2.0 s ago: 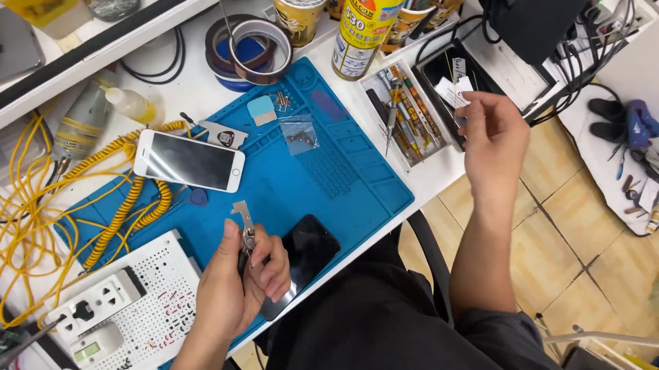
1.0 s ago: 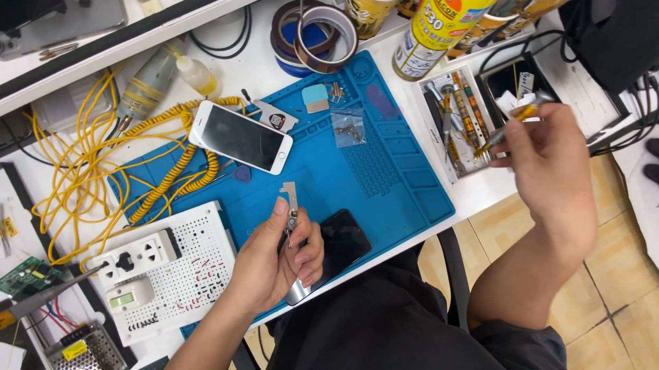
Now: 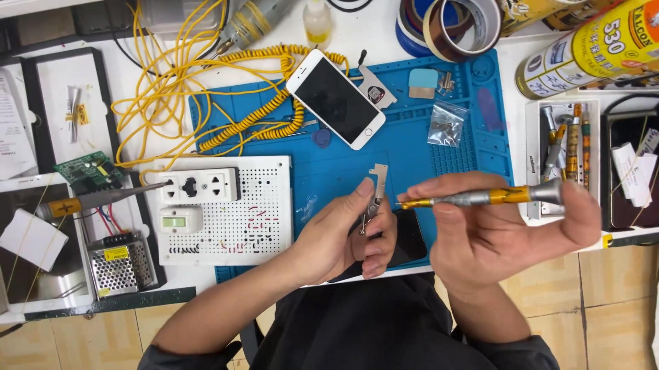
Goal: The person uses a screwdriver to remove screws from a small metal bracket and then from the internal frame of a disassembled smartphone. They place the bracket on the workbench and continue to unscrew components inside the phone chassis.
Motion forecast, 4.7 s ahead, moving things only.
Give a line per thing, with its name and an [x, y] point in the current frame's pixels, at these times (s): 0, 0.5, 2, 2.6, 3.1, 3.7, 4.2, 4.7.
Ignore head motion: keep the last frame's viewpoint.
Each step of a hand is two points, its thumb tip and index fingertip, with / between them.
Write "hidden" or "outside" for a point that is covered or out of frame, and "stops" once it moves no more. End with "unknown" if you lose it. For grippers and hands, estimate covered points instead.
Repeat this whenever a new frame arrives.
small silver metal bracket: [380, 177] [377, 178] [374, 198] stops
gold and silver Y-marked screwdriver: [484, 196] [444, 206] [423, 213] [420, 211] [416, 210] [425, 218] [423, 216] [435, 210]
left hand: [371, 179]/[371, 231] [364, 183]/[367, 236] [365, 188]/[366, 236] [363, 183]/[364, 233] [360, 181]/[363, 233] [381, 214]/[369, 243] [379, 208]/[372, 240] [380, 206]/[370, 239]
right hand: [447, 196]/[551, 195] [409, 202]/[486, 217] [405, 218]/[457, 229] [399, 215]/[458, 226] [393, 210]/[453, 225] [403, 219]/[469, 235] [399, 208]/[464, 234] [410, 202]/[481, 224]

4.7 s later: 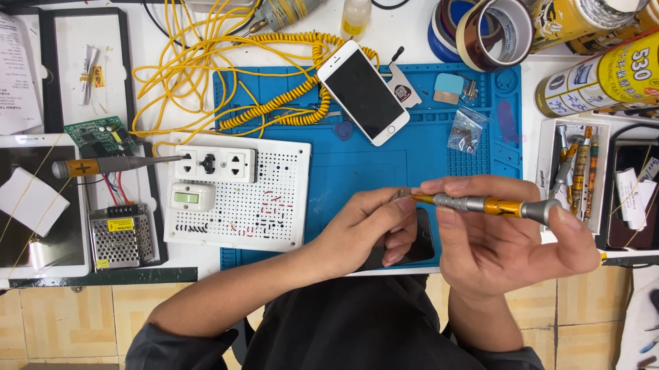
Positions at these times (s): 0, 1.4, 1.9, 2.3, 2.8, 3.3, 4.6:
small silver metal bracket: [406, 191] [384, 188] [389, 189] [392, 187] [399, 193] [401, 196] hidden
black-handled cutting pliers: [396, 196] [389, 180] [392, 180] [394, 179] [398, 184] [401, 190] [397, 211]
gold and silver Y-marked screwdriver: [484, 206] [470, 227] [467, 227] [476, 235] [561, 237] [461, 188] [438, 186]
left hand: [412, 200]/[398, 233] [405, 180]/[392, 212] [409, 181]/[392, 213] [410, 183]/[394, 212] [412, 187]/[393, 217] [416, 195]/[397, 222] [422, 215]/[406, 242]
right hand: [450, 197]/[546, 219] [476, 218]/[456, 199] [476, 217]/[453, 198] [460, 222]/[461, 218] [545, 226]/[523, 236] [424, 189]/[422, 182] [411, 198]/[410, 209]

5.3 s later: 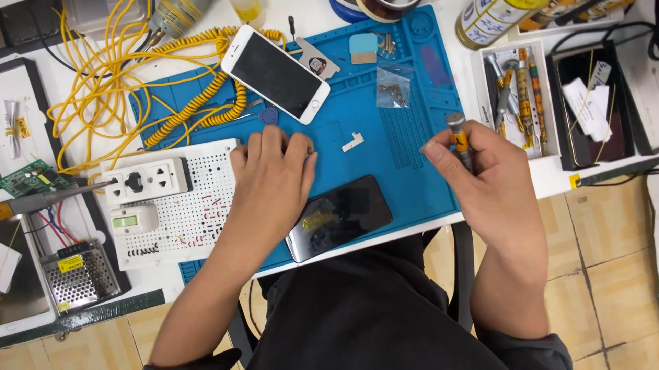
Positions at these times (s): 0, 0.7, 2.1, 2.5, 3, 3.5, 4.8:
black-handled cutting pliers: [348, 105] [370, 36] [357, 53] stops
gold and silver Y-marked screwdriver: [461, 144] [478, 265] [402, 178] [596, 110] hidden hidden hidden
left hand: [313, 156]/[304, 153] [379, 40]/[377, 36] [358, 176]/[358, 168] [328, 163]/[328, 158] [324, 163]/[328, 158] [310, 162]/[303, 162] [318, 149]/[317, 150]
right hand: [430, 145]/[431, 149] [454, 263]/[454, 274] [386, 178]/[364, 198] [554, 107]/[612, 73] [565, 102]/[570, 77] [591, 93]/[592, 69] [525, 132]/[535, 103]

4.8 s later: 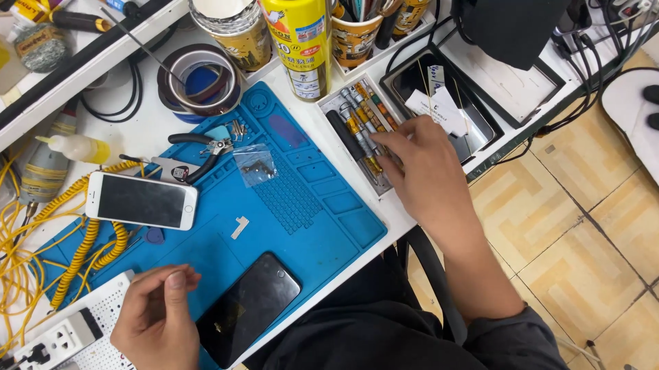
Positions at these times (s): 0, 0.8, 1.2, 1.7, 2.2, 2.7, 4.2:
gold and silver precision screwdriver: hidden hidden hidden hidden [352, 152] [220, 250] [226, 258]
left hand: [176, 266]/[180, 265] [163, 261]/[170, 262] [169, 265]/[169, 266] [173, 288]/[166, 291] [138, 343]/[134, 341] [180, 335]/[158, 341] [185, 325]/[161, 320]
right hand: [380, 161]/[375, 134] [377, 146]/[388, 124] [366, 137]/[368, 120] [366, 123]/[374, 120] [351, 160]/[354, 135] [202, 275]/[248, 189] [212, 276]/[252, 208]

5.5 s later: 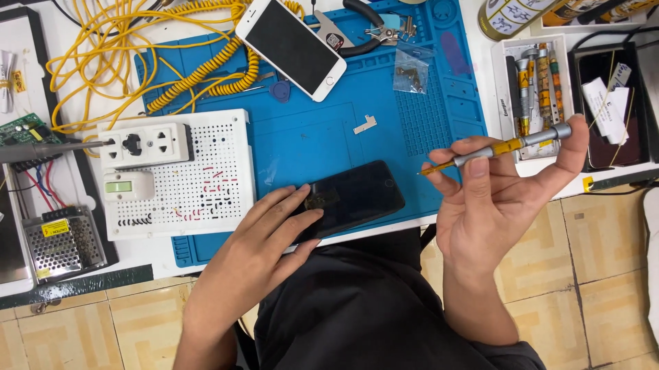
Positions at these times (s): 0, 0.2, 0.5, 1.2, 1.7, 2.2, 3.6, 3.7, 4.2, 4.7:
gold and silver precision screwdriver: [494, 150] [507, 158] [507, 162] [406, 194] [370, 186] [365, 185] [353, 191] stops
black smartphone: [347, 200] [350, 202] [347, 207] [331, 203] [322, 201] stops
left hand: [316, 246]/[322, 214] [314, 243]/[319, 207] [304, 225]/[312, 196] [284, 186]/[292, 176] [288, 183]/[284, 180] stops
right hand: [478, 151]/[573, 126] [491, 162]/[591, 136] [491, 170]/[587, 142] [375, 190]/[431, 185] [342, 181]/[354, 177] [338, 181]/[343, 180] [329, 199]/[339, 193] [330, 195]/[333, 193] [337, 201]/[335, 198] [332, 198]/[340, 198]

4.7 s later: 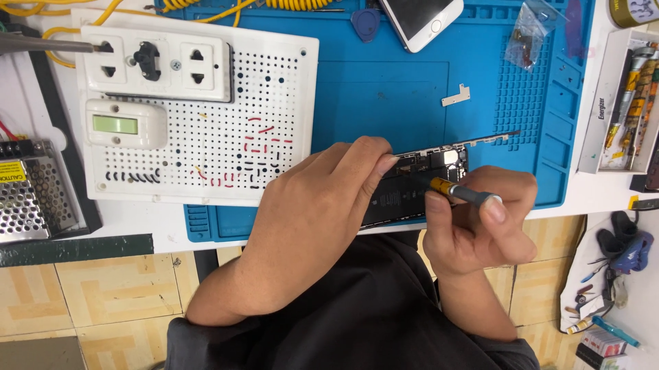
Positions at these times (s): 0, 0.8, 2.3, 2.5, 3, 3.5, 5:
small silver metal bracket: [456, 97] [456, 97] [462, 94] [453, 94] [456, 107] hidden [413, 168]
gold and silver precision screwdriver: [451, 189] [459, 189] outside stops
black smartphone: [404, 190] [405, 198] [453, 204] [452, 205] [444, 203] [428, 189] [431, 184]
left hand: [390, 165]/[378, 163] [390, 168]/[380, 164] [399, 196]/[421, 162] [392, 186]/[424, 157] [387, 184]/[387, 163] [353, 185]/[391, 175] [411, 182]/[407, 170]
right hand: [439, 193]/[490, 209] [448, 185]/[488, 207] [495, 112]/[489, 90] [481, 109]/[482, 87] [483, 110]/[495, 101] [602, 192]/[614, 180] [434, 187]/[434, 179]

